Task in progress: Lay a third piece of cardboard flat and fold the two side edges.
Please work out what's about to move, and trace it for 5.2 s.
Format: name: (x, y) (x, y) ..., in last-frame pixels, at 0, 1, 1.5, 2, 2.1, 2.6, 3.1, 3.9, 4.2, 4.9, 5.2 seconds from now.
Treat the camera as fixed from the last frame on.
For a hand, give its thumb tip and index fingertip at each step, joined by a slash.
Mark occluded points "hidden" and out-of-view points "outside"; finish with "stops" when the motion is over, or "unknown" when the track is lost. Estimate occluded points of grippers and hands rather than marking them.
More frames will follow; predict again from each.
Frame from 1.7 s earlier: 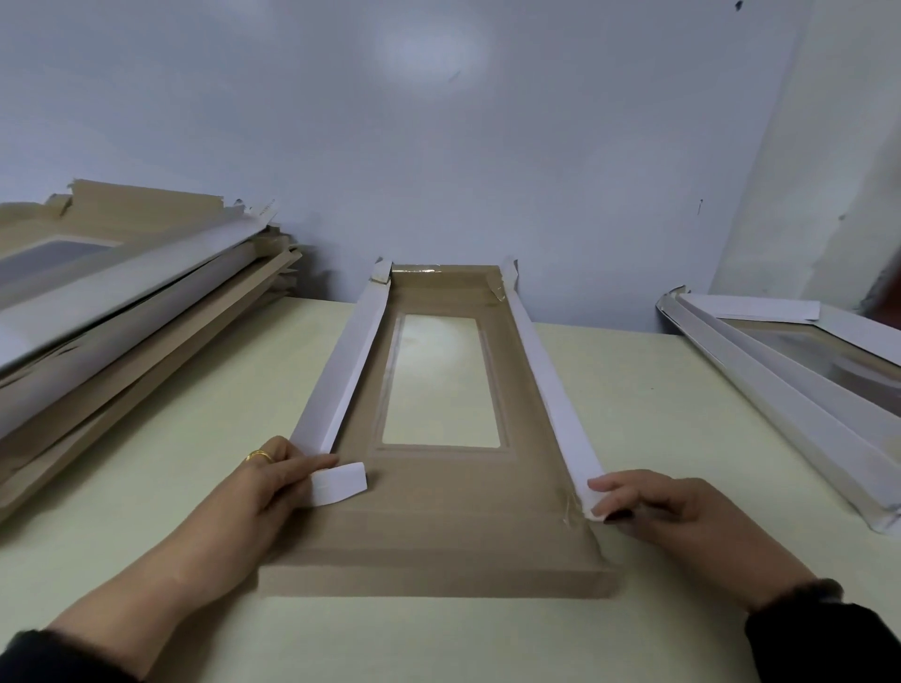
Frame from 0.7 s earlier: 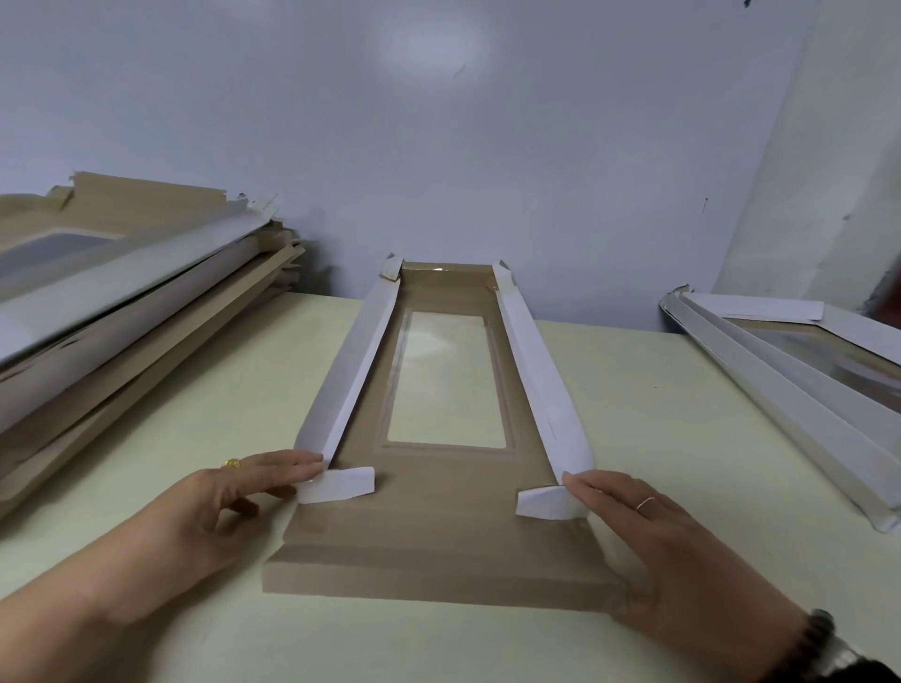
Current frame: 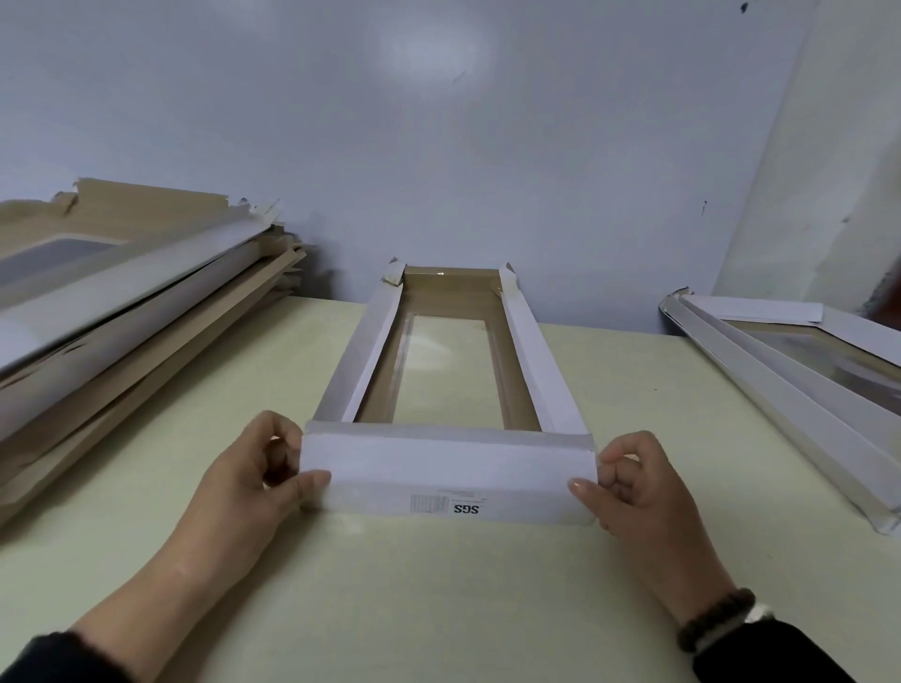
white and brown windowed cardboard box lid: (446, 389) (449, 390) (442, 390) (445, 391) (445, 392) (450, 390) (462, 387) (482, 399) (465, 394) (483, 413) (484, 402)
left hand: (324, 468)/(307, 462) (395, 495)/(358, 531) (469, 503)/(468, 501) (469, 500)/(466, 503) (470, 501)/(462, 505) (459, 505)/(414, 513) (401, 493)/(350, 502) (320, 460)/(326, 465) (457, 506)/(457, 504) (277, 458)/(270, 488) (304, 489)/(326, 443)
right hand: (569, 481)/(600, 470) (543, 498)/(550, 521) (537, 457)/(501, 459) (518, 467)/(569, 498) (512, 504)/(580, 508) (529, 494)/(547, 503) (555, 485)/(585, 498) (571, 509)/(540, 523) (526, 527)/(512, 521) (596, 483)/(605, 491) (617, 472)/(643, 499)

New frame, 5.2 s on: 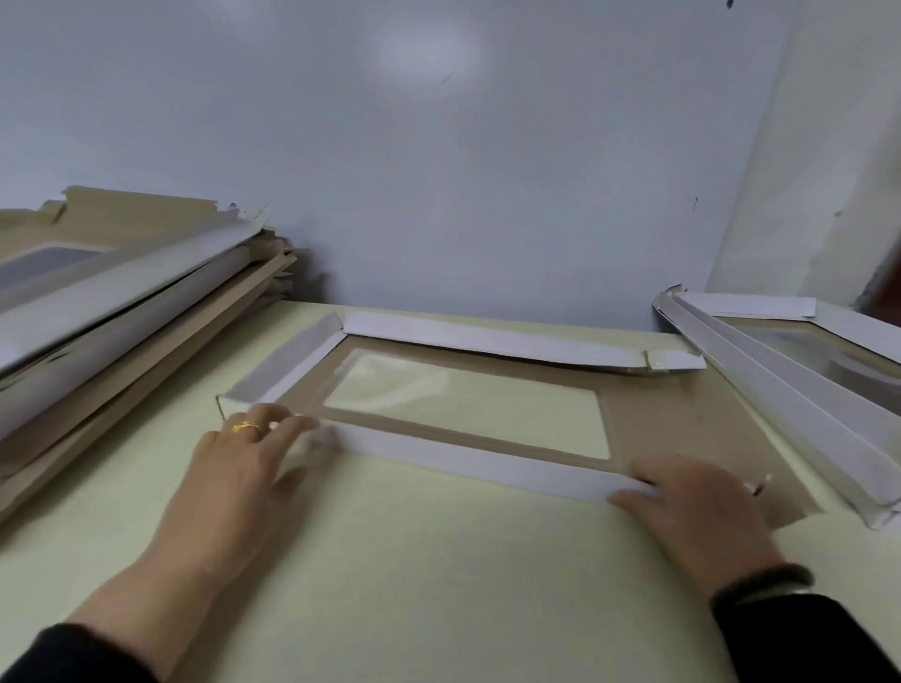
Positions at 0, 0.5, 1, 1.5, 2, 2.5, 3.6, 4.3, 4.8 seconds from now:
white and brown windowed cardboard box lid: (472, 404) (438, 394) (434, 379) (430, 383) (448, 388) stops
left hand: (291, 495)/(313, 448) (362, 483)/(387, 479) (458, 493)/(469, 469) (412, 635)/(421, 488) (387, 538)/(391, 531) (366, 523)/(419, 490) (440, 498)/(422, 417) (428, 482)/(420, 434) (428, 499)/(405, 505)
right hand: (607, 472)/(632, 498) (476, 661)/(452, 529) (487, 581)/(490, 537) (520, 545)/(506, 516) (536, 500)/(529, 513) (559, 560)/(545, 559) (528, 527)/(495, 480) (503, 487)/(502, 442) (492, 527)/(539, 523)

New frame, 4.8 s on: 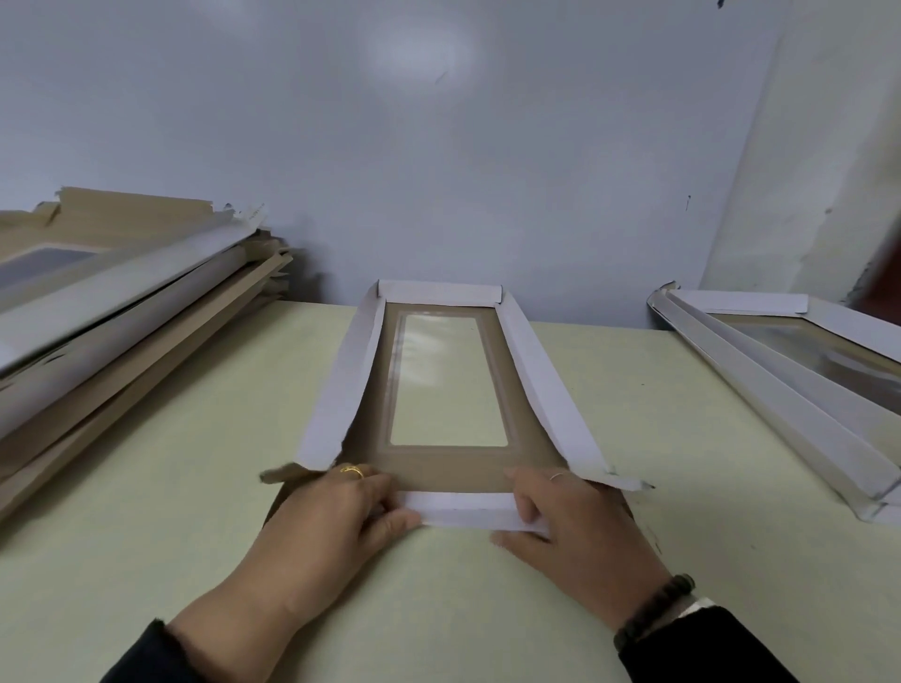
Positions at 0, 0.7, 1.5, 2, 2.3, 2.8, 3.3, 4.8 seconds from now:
left hand: (426, 495)/(403, 502) (323, 458)/(350, 466) (327, 474)/(334, 502) (308, 473)/(365, 455) (294, 479)/(359, 456) (311, 480)/(326, 494) (253, 521)/(337, 476) (455, 546)/(427, 550)
right hand: (489, 522)/(535, 518) (523, 533)/(499, 547) (449, 546)/(498, 561) (622, 533)/(575, 523) (607, 489)/(607, 489) (625, 516)/(575, 496) (590, 555)/(573, 492) (506, 509)/(547, 537)

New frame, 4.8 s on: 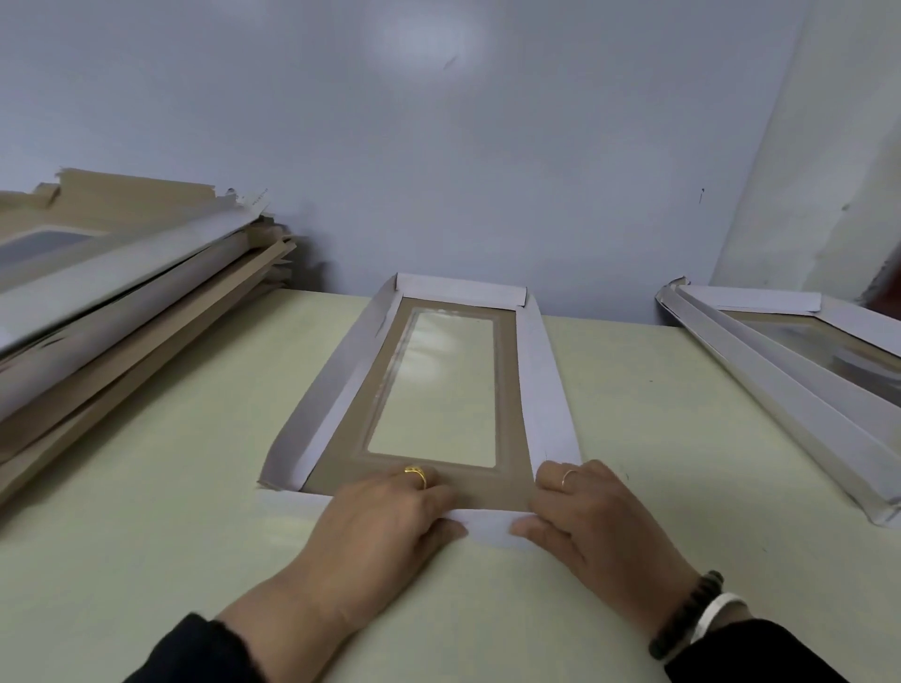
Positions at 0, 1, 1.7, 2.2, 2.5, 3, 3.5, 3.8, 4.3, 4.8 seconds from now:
white and brown windowed cardboard box lid: (443, 386) (449, 388) (449, 389) (458, 380) (469, 378) (467, 379) (466, 379) (466, 379) (474, 378) (474, 374)
left hand: (459, 543)/(430, 547) (452, 552)/(425, 555) (473, 506)/(444, 516) (433, 506)/(394, 523) (389, 499)/(405, 480) (398, 493)/(369, 506) (389, 489)/(402, 469) (390, 496)/(360, 501) (392, 475)/(368, 505) (429, 489)/(476, 448)
right hand: (512, 506)/(553, 535) (535, 450)/(550, 486) (512, 534)/(590, 526) (540, 490)/(554, 493) (562, 472)/(577, 480) (563, 470)/(581, 477) (562, 473)/(572, 477) (561, 473)/(576, 480) (558, 516)/(578, 512) (455, 512)/(503, 506)

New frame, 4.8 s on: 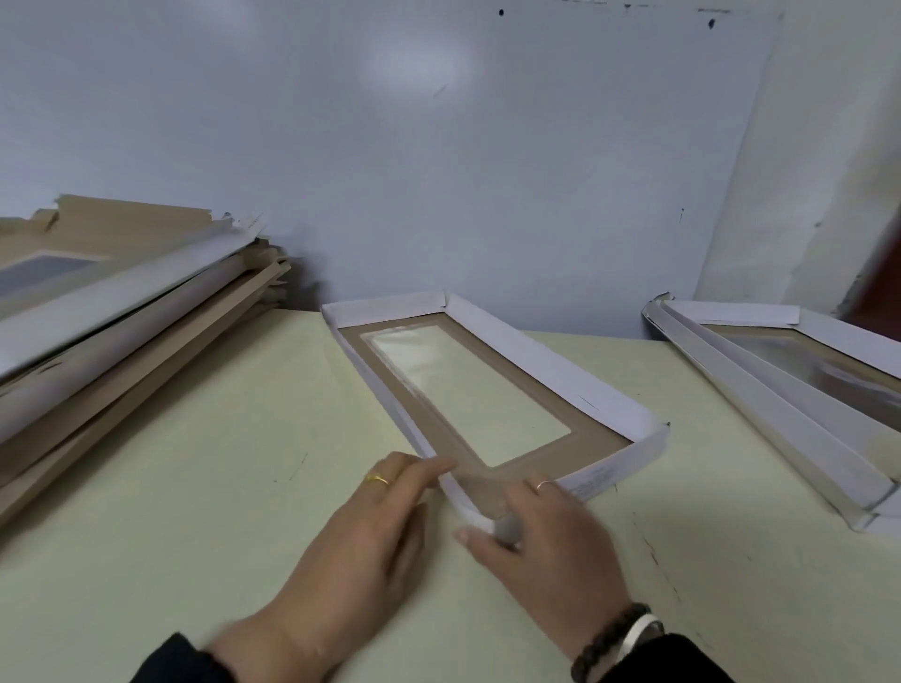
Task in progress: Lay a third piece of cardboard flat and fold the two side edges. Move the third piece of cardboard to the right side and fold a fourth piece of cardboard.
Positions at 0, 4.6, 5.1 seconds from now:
white and brown windowed cardboard box lid: (465, 391) (788, 336) (788, 336)
right hand: (449, 527)/(494, 520) (518, 495)/(510, 489) (518, 491)/(508, 484)

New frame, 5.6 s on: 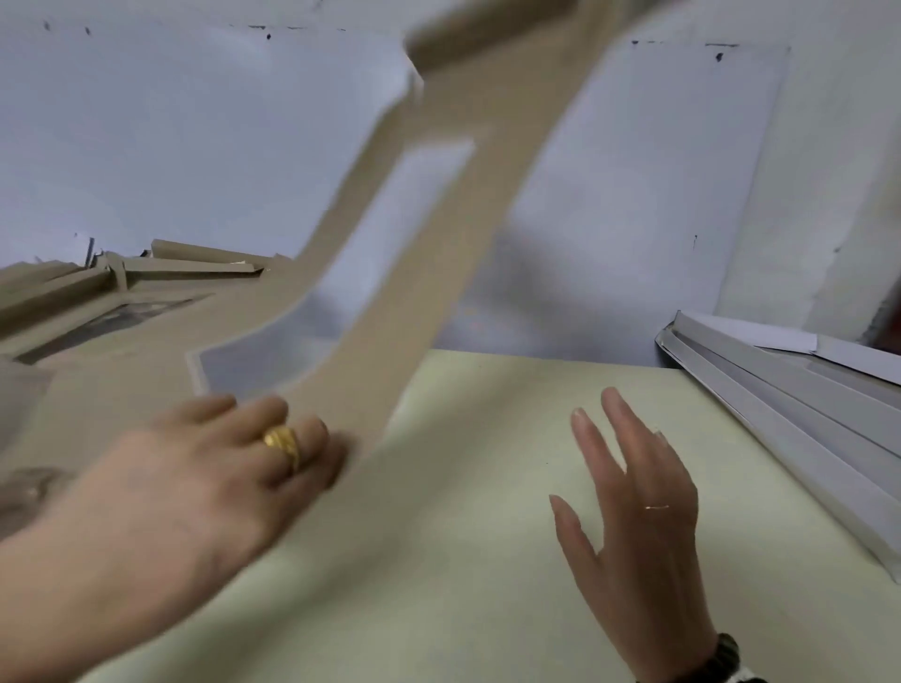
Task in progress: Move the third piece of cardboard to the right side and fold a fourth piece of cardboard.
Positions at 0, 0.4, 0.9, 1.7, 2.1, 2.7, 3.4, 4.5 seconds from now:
flat brown windowed cardboard sheet: (338, 289) (462, 441) (469, 439) (469, 449) (465, 446) (468, 447) (462, 455) (458, 457)
left hand: (314, 423)/(328, 411) (349, 527)/(343, 554) (312, 626)/(333, 486) (232, 525)/(225, 515) (312, 535)/(344, 504) (327, 565)/(351, 509) (277, 501)/(232, 530) (435, 506)/(431, 458)
right hand: (565, 488)/(572, 401) (563, 613)/(539, 583) (523, 578)/(503, 502) (690, 533)/(713, 545) (621, 577)/(591, 509) (590, 569)/(573, 508) (687, 525)/(728, 558) (490, 526)/(479, 477)

